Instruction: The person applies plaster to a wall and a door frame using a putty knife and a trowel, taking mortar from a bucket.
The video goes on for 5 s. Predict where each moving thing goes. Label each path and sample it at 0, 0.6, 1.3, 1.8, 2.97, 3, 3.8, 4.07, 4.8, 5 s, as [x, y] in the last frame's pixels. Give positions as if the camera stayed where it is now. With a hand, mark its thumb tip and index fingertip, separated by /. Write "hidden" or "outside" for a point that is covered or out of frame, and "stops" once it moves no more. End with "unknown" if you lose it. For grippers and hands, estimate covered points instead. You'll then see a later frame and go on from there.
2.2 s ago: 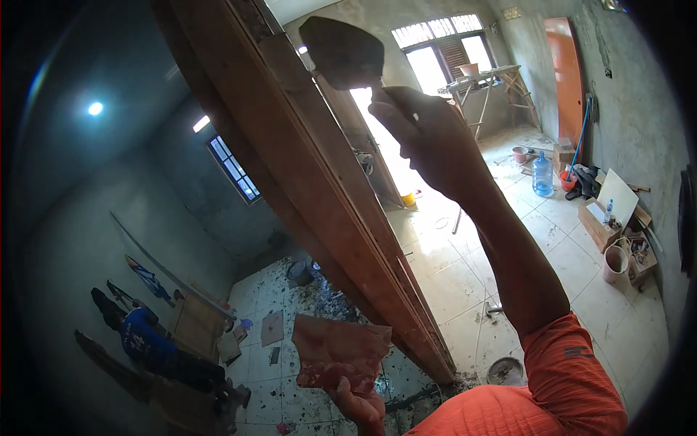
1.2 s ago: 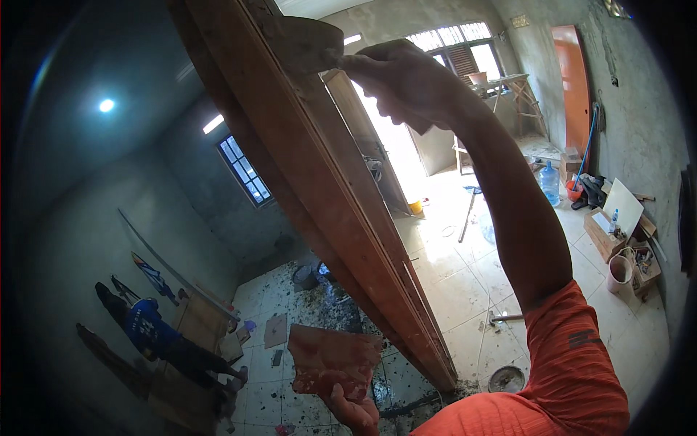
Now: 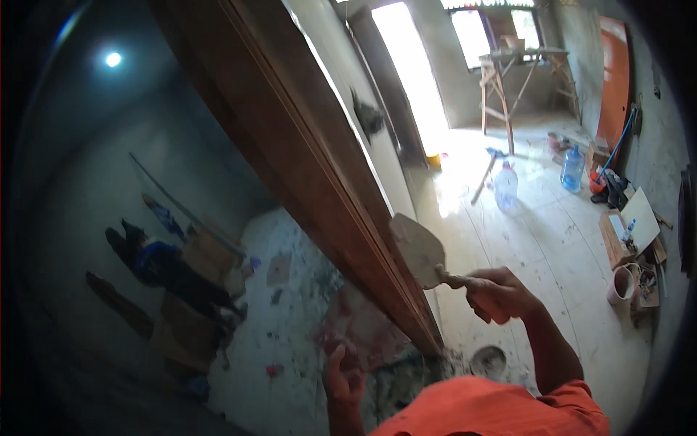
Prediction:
metal plastering trowel: [423, 255] [464, 317] [444, 267] [383, 16] outside outside [368, 161] [393, 224] [397, 206] [390, 182]
broken red tile piece smeared with mortar: [363, 329] [390, 336] [362, 294] [357, 318] [329, 310] [329, 311] [332, 322] [335, 325] [349, 319] [340, 332]
left hand: [338, 352]/[339, 341] [369, 346]/[370, 334] [362, 328]/[367, 325] [354, 344]/[349, 333] [317, 325]/[310, 317] [317, 325]/[311, 318] [324, 341]/[318, 330] [325, 348]/[319, 337] [343, 342]/[336, 333] [336, 355]/[329, 348]
right hand: [473, 282]/[459, 292] [505, 300]/[503, 309] [485, 258]/[485, 251] [427, 113]/[417, 90] [297, 1]/[328, 30] [302, 5]/[331, 35] [404, 219]/[405, 208] [429, 272]/[427, 255] [420, 216]/[420, 200] [407, 194]/[407, 179]

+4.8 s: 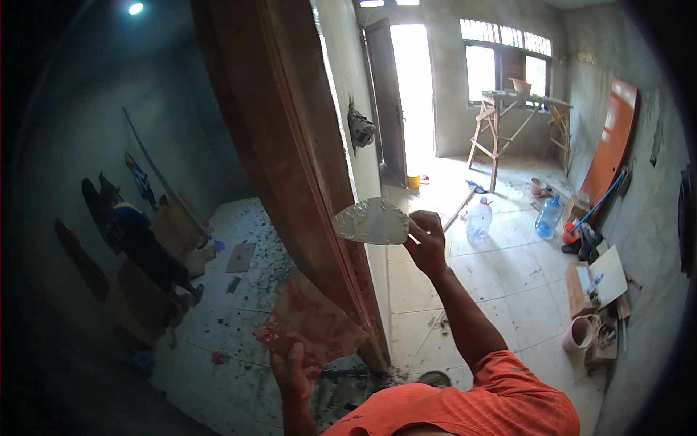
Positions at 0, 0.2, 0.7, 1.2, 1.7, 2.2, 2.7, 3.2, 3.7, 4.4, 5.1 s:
metal plastering trowel: [376, 222] [374, 198] [347, 91] outside [416, 69] [364, 148] [416, 144] [354, 134] [369, 218] [387, 95] outside
broken red tile piece smeared with mortar: [308, 324] [297, 334] [287, 338] [280, 332] [282, 332] [280, 340] [275, 348] [276, 340] [283, 331] [294, 322] [282, 324]
left hand: [298, 345]/[293, 335] [290, 357]/[284, 349] [284, 358]/[283, 356] [274, 348]/[270, 345] [275, 352]/[269, 343] [269, 358]/[265, 350] [264, 366]/[261, 360] [266, 358]/[260, 351] [270, 348]/[267, 341] [285, 337]/[281, 335] [273, 343]/[266, 332]
right hand: [396, 237]/[399, 222] [388, 213]/[391, 199] [354, 116]/[360, 101] [350, 28]/[355, 14] [435, 138]/[422, 132] [386, 216]/[382, 205] [417, 213]/[416, 202] [382, 203]/[381, 193] [388, 274]/[391, 257] [407, 186]/[392, 181] [333, 16]/[344, 38]

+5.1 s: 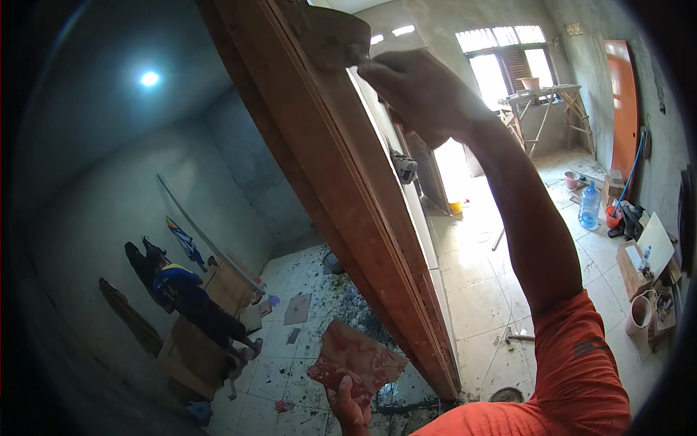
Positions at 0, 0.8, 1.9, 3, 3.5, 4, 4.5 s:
metal plastering trowel: [335, 41] [416, 229] [439, 354] [537, 392] [487, 284] [452, 235] [452, 238]
broken red tile piece smeared with mortar: [355, 362] [366, 366] [415, 386] [377, 398] [379, 388] [373, 399] [372, 396]
left hand: [347, 381]/[339, 372] [358, 384]/[352, 377] [388, 391]/[396, 380] [362, 413]/[357, 404] [368, 402]/[362, 394] [361, 416]/[355, 408] [360, 412]/[353, 403]
right hand: [360, 71]/[372, 87] [448, 285]/[445, 267] [469, 365]/[470, 350] [544, 408]/[546, 409] [486, 324]/[494, 321] [449, 278]/[450, 266] [453, 287]/[454, 274]

